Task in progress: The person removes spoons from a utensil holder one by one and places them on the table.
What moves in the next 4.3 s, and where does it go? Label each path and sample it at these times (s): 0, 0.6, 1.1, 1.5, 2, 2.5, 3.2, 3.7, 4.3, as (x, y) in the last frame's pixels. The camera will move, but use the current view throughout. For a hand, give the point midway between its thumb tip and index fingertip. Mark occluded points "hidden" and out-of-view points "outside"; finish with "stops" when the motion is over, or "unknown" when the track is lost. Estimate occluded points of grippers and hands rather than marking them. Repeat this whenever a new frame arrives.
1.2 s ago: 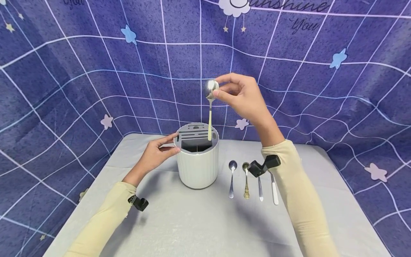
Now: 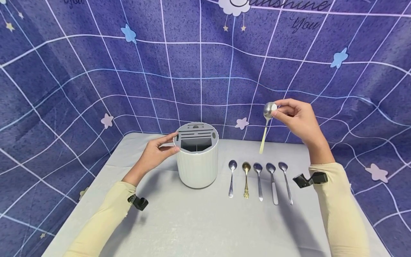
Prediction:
spoon with pale yellow handle: (266, 128) (285, 137) (296, 148) (303, 154) (304, 167) (306, 172) (303, 180) (301, 182) (299, 184)
right hand: (268, 109) (287, 119) (299, 129) (303, 135) (304, 144) (302, 149) (297, 157) (296, 159) (293, 163)

